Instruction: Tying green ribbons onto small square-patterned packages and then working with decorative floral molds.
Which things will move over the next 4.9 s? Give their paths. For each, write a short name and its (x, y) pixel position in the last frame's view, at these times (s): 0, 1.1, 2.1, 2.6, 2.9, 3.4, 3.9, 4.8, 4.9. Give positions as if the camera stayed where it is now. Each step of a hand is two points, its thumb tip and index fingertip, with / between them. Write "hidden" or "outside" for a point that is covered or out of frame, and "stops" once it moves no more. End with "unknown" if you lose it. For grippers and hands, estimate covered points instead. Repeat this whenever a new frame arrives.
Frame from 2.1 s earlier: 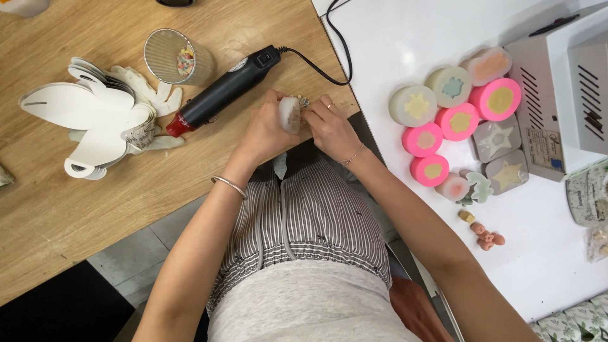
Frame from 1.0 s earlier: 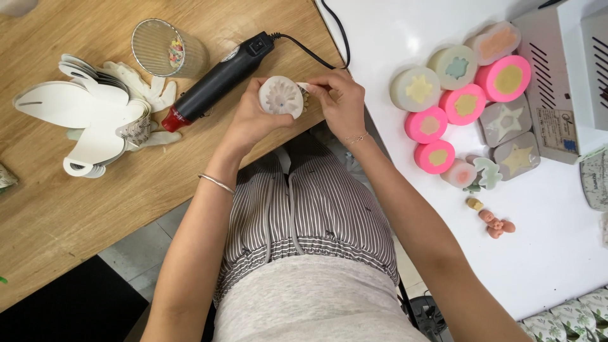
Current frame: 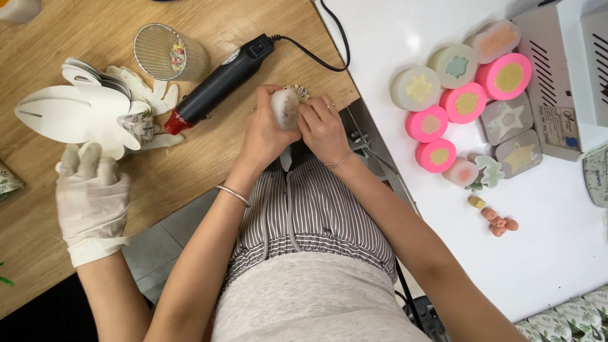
left hand: (302, 129)/(279, 89) (298, 123)/(271, 90) (299, 127)/(274, 91) (300, 133)/(281, 97) (299, 132)/(278, 96) (298, 126)/(280, 91) (295, 125)/(280, 91) (296, 135)/(289, 97) (296, 136)/(289, 97)

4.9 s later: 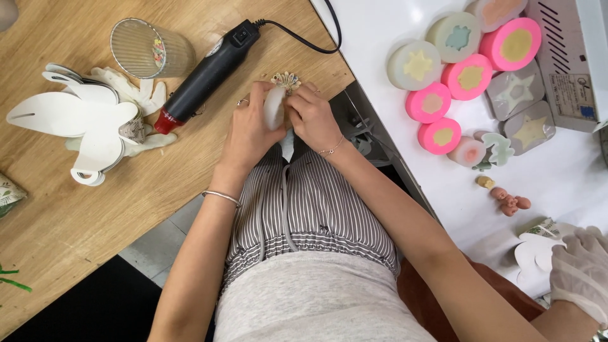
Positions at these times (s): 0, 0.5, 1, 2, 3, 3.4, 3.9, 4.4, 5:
round translucent white silicone flower mold: (275, 107) (268, 99) (275, 104) (278, 99) (201, 130) (172, 153) stops
multicolored wax daisy flower: (286, 83) (286, 83) (286, 83) (286, 83) (286, 83) (286, 83) (284, 95) (280, 92) outside
small pointed white paper scrap: hidden (293, 93) hidden hidden (298, 103) (284, 105) (292, 114) (294, 121) (328, 111)
left hand: (285, 127)/(271, 87) (284, 117)/(257, 79) (285, 123)/(267, 82) (291, 113)/(270, 77) (245, 142)/(199, 112) (275, 131)/(239, 88) (285, 120)/(260, 84) (275, 118)/(244, 83) outside
right hand: (288, 107)/(285, 104) (297, 97)/(303, 88) (289, 108)/(285, 100) (288, 105)/(288, 98) (303, 105)/(306, 103) (287, 107)/(292, 107) (296, 113)/(299, 115) (301, 117)/(300, 119) (342, 111)/(337, 115)

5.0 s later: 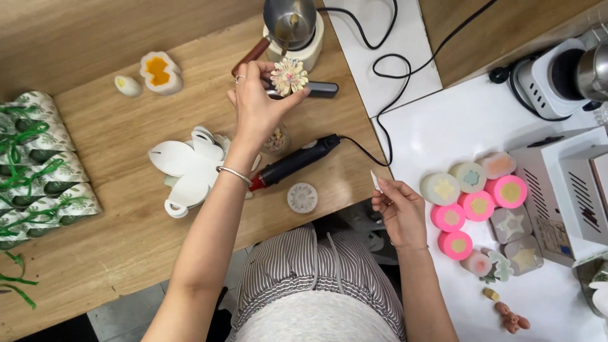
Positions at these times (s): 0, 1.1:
left hand: (308, 94)/(273, 70) (319, 170)/(317, 161)
right hand: (385, 182)/(381, 184) (387, 199)/(386, 192)

